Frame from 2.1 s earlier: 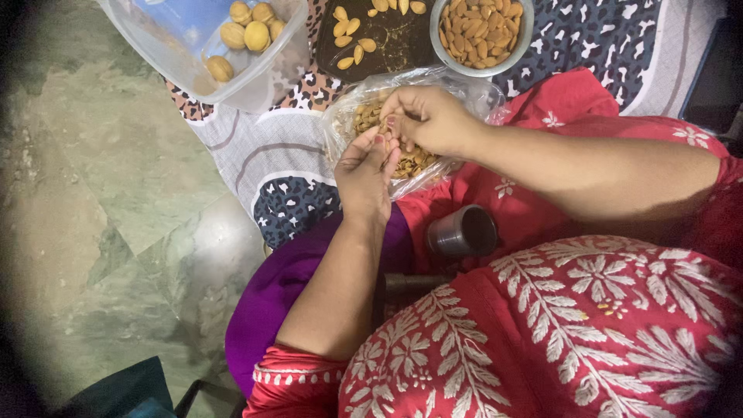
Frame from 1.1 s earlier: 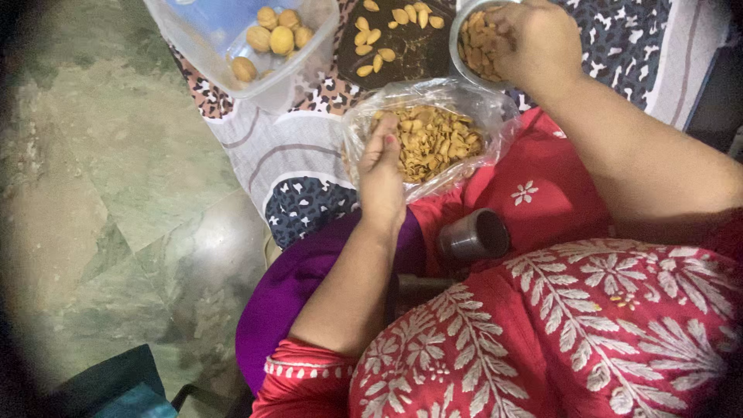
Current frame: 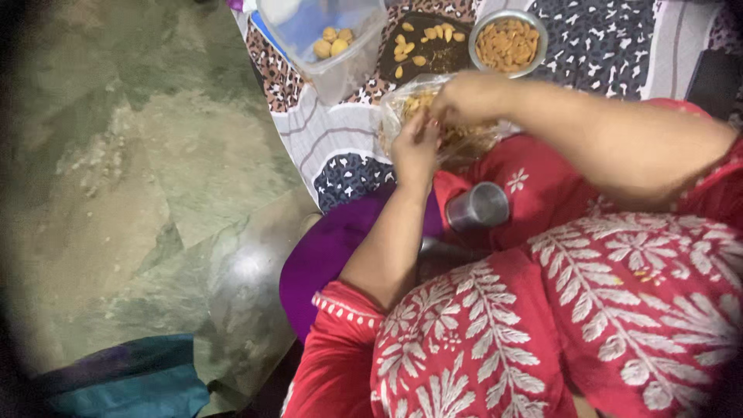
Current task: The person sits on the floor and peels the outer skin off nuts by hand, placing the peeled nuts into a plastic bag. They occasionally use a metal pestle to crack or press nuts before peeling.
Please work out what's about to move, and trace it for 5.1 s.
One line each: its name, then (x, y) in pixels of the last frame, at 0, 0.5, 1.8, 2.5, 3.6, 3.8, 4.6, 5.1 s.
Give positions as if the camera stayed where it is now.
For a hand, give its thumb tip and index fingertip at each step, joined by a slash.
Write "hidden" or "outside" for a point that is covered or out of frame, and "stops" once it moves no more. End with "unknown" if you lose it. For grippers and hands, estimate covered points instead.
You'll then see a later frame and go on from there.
almond in shell: (417, 88) (438, 120) (429, 96) (439, 89) hidden hidden hidden hidden
almond in shell: (398, 72) (398, 72) (398, 72) (398, 72) (398, 47) (398, 42) (434, 110) (425, 105)
left hand: (434, 123)/(427, 109) (433, 128)/(432, 122) (421, 111)/(419, 107) (421, 118)/(419, 113) (411, 110)/(410, 102) (409, 105)/(406, 96) (428, 118)/(430, 112) (417, 110)/(418, 104)
right hand: (453, 119)/(441, 116) (446, 124)/(442, 119) (434, 104)/(428, 95) (445, 100)/(445, 95) (403, 69)/(392, 69) (413, 53)/(412, 55) (447, 110)/(441, 103) (430, 109)/(427, 106)

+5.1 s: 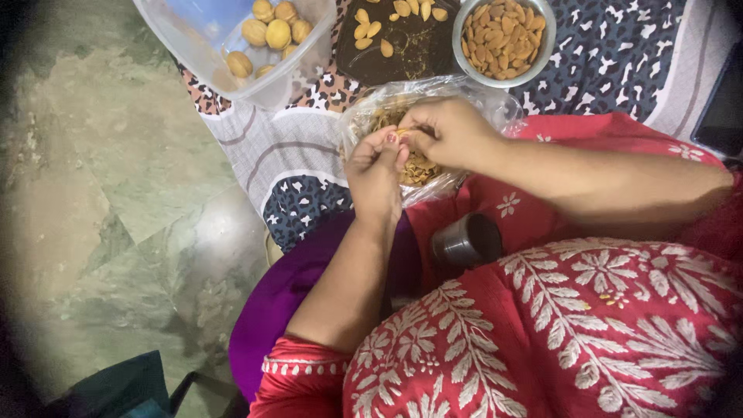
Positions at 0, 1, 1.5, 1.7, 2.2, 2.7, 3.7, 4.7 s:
small steel cup: (467, 240) (456, 182) (427, 169) (429, 185) (394, 188) (410, 196) (410, 199) (413, 205)
metal pestle: hidden (414, 328) (437, 305) (437, 313) outside outside (541, 408) (542, 328)
almond in shell: (402, 134) (446, 212) (423, 223) (419, 244) (365, 249) (384, 257) stops
left hand: (392, 134)/(393, 126) (458, 221)/(452, 155) (446, 196)/(415, 146) (450, 205)/(416, 160) (420, 192)/(374, 167) (434, 202)/(387, 178) (438, 198)/(390, 179) (442, 199)/(391, 183)
right hand: (407, 140)/(403, 136) (469, 198)/(482, 179) (471, 304)/(450, 286) (462, 317)/(433, 302) (591, 368)/(548, 294) (518, 326)/outside (512, 327)/outside (503, 328)/outside

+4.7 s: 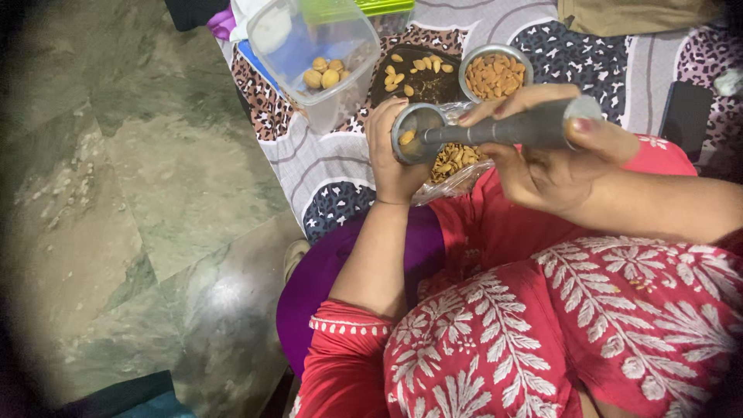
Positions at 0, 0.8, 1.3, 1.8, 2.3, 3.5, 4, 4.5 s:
small steel cup: (418, 134) (419, 134) (413, 133) (431, 133) (465, 178) (461, 198) stops
metal pestle: (511, 128) (495, 121) (435, 241) (431, 269) stops
almond in shell: (406, 137) (409, 139) (403, 139) (421, 116) (435, 100) (406, 129) stops
left hand: (438, 132)/(405, 104) (441, 136)/(409, 109) (434, 139)/(398, 107) (457, 155)/(466, 130) (460, 203)/(470, 155) (400, 135)/(400, 125) (400, 133)/(399, 125) (400, 135)/(389, 118)
right hand: (488, 142)/(575, 128) (489, 135)/(519, 125) (460, 248)/(418, 231) (447, 131)/(436, 148) (438, 103)/(422, 98) (416, 126)/(410, 122) (416, 126)/(411, 122) (418, 124)/(419, 121)

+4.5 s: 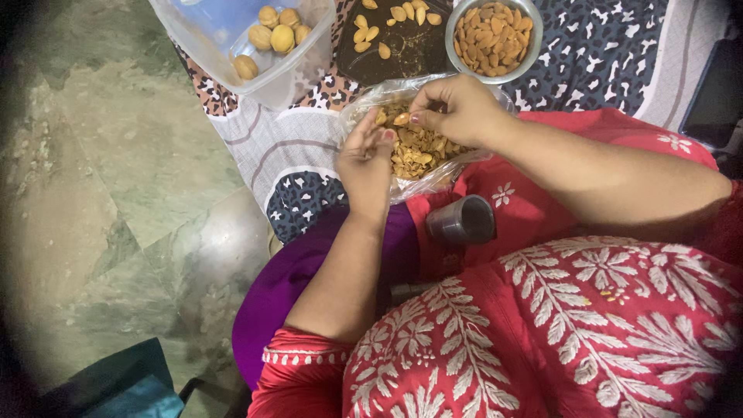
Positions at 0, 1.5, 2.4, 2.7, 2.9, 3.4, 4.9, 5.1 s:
small steel cup: (461, 221) (461, 221) (469, 226) (483, 228) (475, 247) (488, 208) (468, 206) (469, 203)
metal pestle: (412, 291) (412, 291) (412, 291) (412, 291) (412, 291) (412, 291) (575, 256) (691, 337)
almond in shell: (384, 51) (384, 51) (378, 38) (383, 38) (399, 111) hidden (460, 248) (452, 244)
left hand: (390, 134)/(376, 110) (397, 137)/(390, 119) (462, 254)/(495, 177) (463, 257)/(486, 204) (457, 281)/(491, 231) (495, 256)/(496, 183) (483, 223)/(468, 174) (479, 224)/(467, 176)
right hand: (413, 121)/(416, 114) (432, 90)/(430, 82) (401, 48)/(386, 46) (398, 41)/(398, 34) (419, 100)/(400, 102) (532, 186)/(515, 183) (523, 266)/(531, 264) (645, 299)/(643, 276)

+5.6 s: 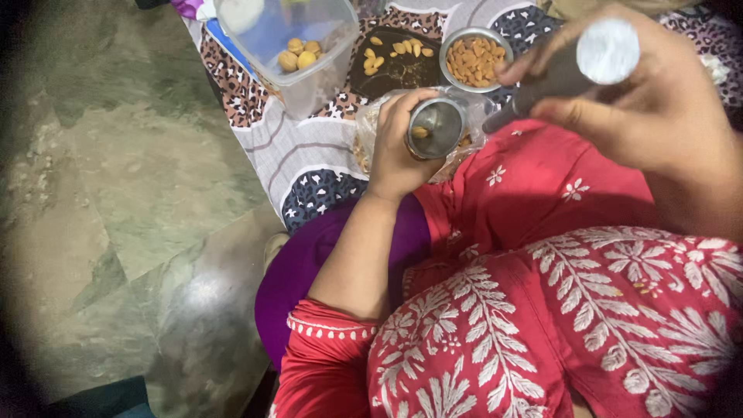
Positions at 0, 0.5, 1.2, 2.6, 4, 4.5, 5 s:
small steel cup: (435, 128) (421, 126) (440, 138) (429, 134) (480, 157) (462, 122) (462, 122)
metal pestle: (560, 81) (540, 109) (500, 121) (546, 158) hidden (429, 223) (429, 223)
almond in shell: (420, 132) (414, 130) hidden (409, 137) (407, 119) (400, 130) (391, 127)
left hand: (446, 148)/(434, 94) (445, 138)/(424, 90) (450, 151)/(433, 96) (433, 142)/(410, 103) (486, 222)/(490, 174) (398, 136)/(395, 127) (387, 134)/(385, 124)
right hand: (550, 108)/(549, 67) (518, 122)/(584, 84) (468, 122)/(500, 91) (530, 179)/(558, 135) (413, 121)/(400, 120) (407, 141)/(396, 132) (401, 122)/(396, 130)

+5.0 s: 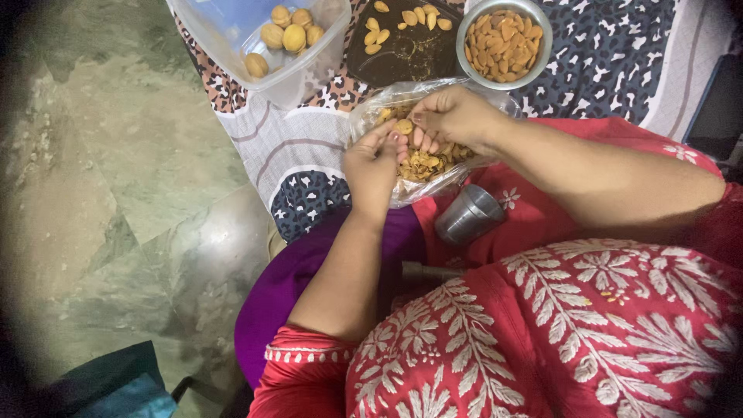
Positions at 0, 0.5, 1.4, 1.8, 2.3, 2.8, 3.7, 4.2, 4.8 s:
right hand: (417, 121)/(411, 129) (425, 135)/(418, 128) (416, 148)/(412, 133) (409, 131)/(405, 125) (413, 131)/(408, 129) (417, 125)/(407, 121) (413, 139)/(420, 130) (415, 143)/(418, 138) (414, 131)/(398, 121)

